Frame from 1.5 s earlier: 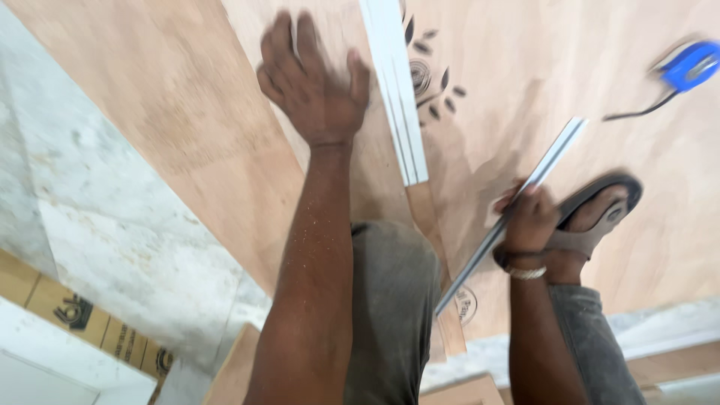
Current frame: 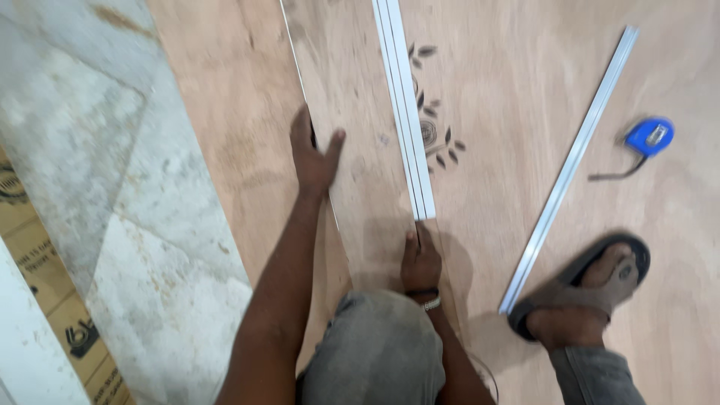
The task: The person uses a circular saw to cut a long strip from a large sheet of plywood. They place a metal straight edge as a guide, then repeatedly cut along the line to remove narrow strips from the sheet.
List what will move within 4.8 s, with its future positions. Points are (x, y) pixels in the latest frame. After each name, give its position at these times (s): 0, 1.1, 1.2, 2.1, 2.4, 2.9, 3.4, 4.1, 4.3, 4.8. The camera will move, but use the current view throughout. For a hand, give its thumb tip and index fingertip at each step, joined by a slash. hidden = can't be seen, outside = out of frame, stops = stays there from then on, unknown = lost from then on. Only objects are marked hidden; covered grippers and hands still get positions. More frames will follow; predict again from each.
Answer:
green circular saw: hidden outside outside outside outside outside outside (463, 192) (466, 211) (462, 199)
long plywood guide board: (358, 146) (358, 131) (359, 135) (359, 130) (355, 113) (346, 96) (353, 108) (359, 146) stops
green power cord: hidden outside outside outside outside outside outside (507, 111) (498, 121) (484, 109)
left hand: (342, 132)/(306, 106) (335, 134)/(306, 109) (336, 134)/(307, 108) (320, 93)/(291, 91) (315, 66)/(289, 77) (313, 78)/(289, 80) (303, 71)/(281, 74) (316, 57)/(290, 67) (315, 56)/(289, 66) (311, 65)/(286, 76)
right hand: (411, 232)/(418, 219) (410, 233)/(416, 224) (408, 233)/(414, 222) (427, 229)/(425, 226) (551, 120)/(531, 120) outside outside (533, 284)/(495, 271) (509, 310)/(479, 293) (498, 294)/(468, 288)

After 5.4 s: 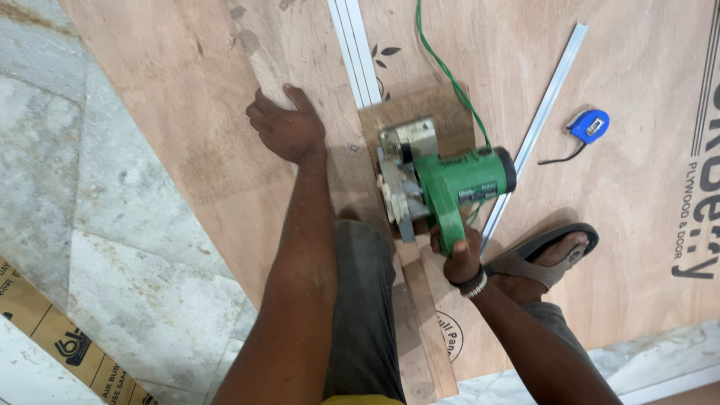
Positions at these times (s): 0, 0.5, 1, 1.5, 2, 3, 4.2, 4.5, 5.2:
green circular saw: (439, 180) (432, 110) (428, 27) outside outside outside outside outside outside
green power cord: (452, 81) (496, 61) (516, 38) outside outside outside outside outside outside
left hand: (287, 86)/(258, 94) (288, 88)/(260, 96) (295, 88)/(266, 93) (296, 84)/(266, 88) outside outside outside outside outside
right hand: (465, 241)/(434, 230) (454, 171)/(421, 170) (447, 81)/(411, 93) outside/(398, 11) outside/(419, 20) outside outside unknown

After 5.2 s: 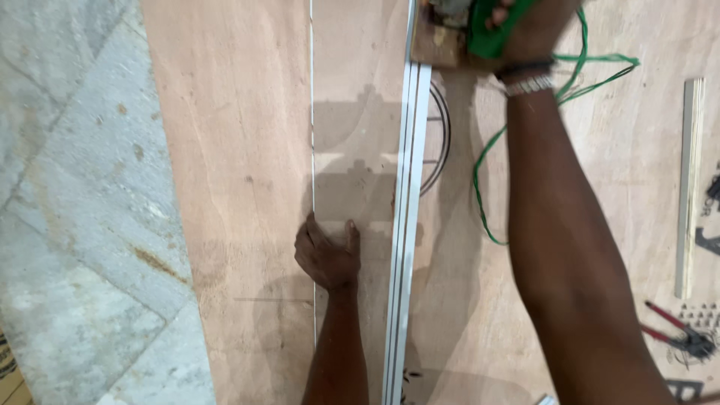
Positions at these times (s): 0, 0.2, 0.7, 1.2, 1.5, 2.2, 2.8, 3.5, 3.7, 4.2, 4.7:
green circular saw: (467, 25) (551, 112) (601, 393) (575, 387) (566, 379) stops
long plywood guide board: (356, 292) (356, 292) (356, 292) (356, 292) (356, 292) (356, 292) (356, 292) (350, 301) (351, 305) (351, 316) (352, 323)
green power cord: (574, 90) (500, 241) (561, 328) (463, 329) (440, 349) (446, 373) outside stops
left hand: (349, 218)/(308, 211) (342, 211)/(302, 202) (346, 225)/(306, 218) (363, 376)/(332, 362) outside outside outside/(323, 404) outside outside outside/(316, 404) outside/(316, 400)
right hand: outside (634, 172)/(591, 165) outside outside outside outside outside outside stops

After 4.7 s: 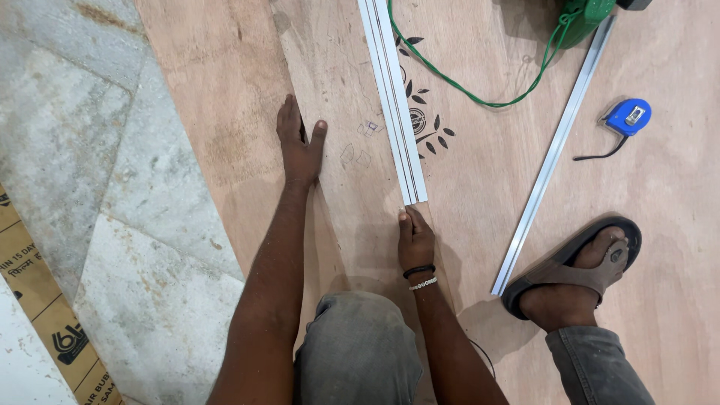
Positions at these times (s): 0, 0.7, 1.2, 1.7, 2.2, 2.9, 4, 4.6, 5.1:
green circular saw: (585, 13) (585, 13) outside outside (498, 226) (473, 250) (451, 145) (438, 79) (436, 2)
long plywood guide board: (351, 124) (351, 144) (357, 153) stops
green power cord: (461, 90) (461, 90) (432, 84) outside (481, 89) (477, 117) (507, 88) (559, 96) (560, 24)
left hand: (324, 122)/(291, 97) (294, 89)/(270, 101) (292, 80)/(270, 90) (299, 92)/(278, 102) (303, 98)/(281, 110) (305, 99)/(282, 109) (308, 100)/(287, 110) (312, 98)/(290, 106) (315, 89)/(292, 98)
right hand: (403, 213)/(405, 208) (582, 106)/(536, 103) (617, 3)/(580, 1) outside (560, 264)/(505, 261) (504, 323)/(474, 311) (479, 187)/(448, 195) (463, 95)/(432, 120) outside/(422, 34)

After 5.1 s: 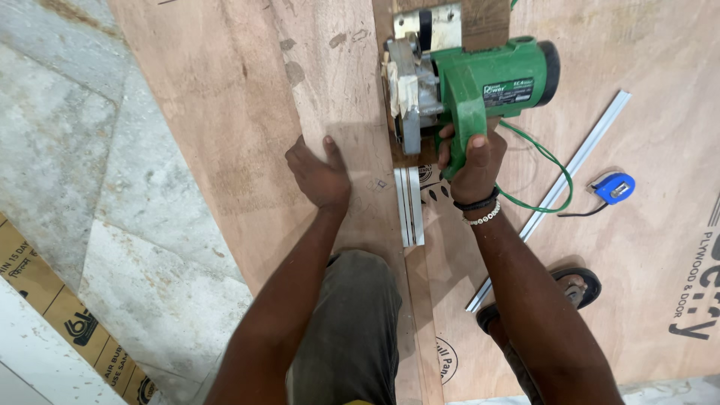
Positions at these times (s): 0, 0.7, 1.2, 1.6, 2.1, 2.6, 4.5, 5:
green circular saw: (461, 84) outside outside outside outside outside outside outside
green power cord: (566, 180) outside hidden hidden hidden hidden outside outside
left hand: (329, 138)/(304, 136) outside outside outside outside outside outside outside
right hand: (486, 136)/(444, 133) (486, 56)/(443, 70) outside outside outside outside outside outside

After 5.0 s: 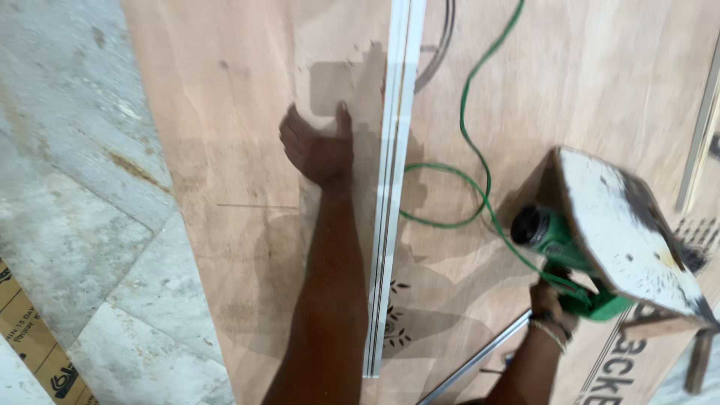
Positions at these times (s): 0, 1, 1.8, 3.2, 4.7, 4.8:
green circular saw: (608, 242) (575, 289) stops
long plywood guide board: (340, 242) (340, 242) (326, 251) (339, 221) (336, 232) (334, 237)
green power cord: (484, 197) outside outside stops
left hand: (342, 101)/(291, 104) (313, 353)/(282, 345) (304, 342)/(276, 327) (315, 333)/(286, 307) (301, 337)/(273, 331) (301, 340)/(273, 333)
right hand: (581, 281)/(579, 270) (493, 394)/(508, 399) (324, 394)/(324, 386) (330, 390)/(330, 383) (367, 379)/(363, 374) (393, 378)/(386, 374)

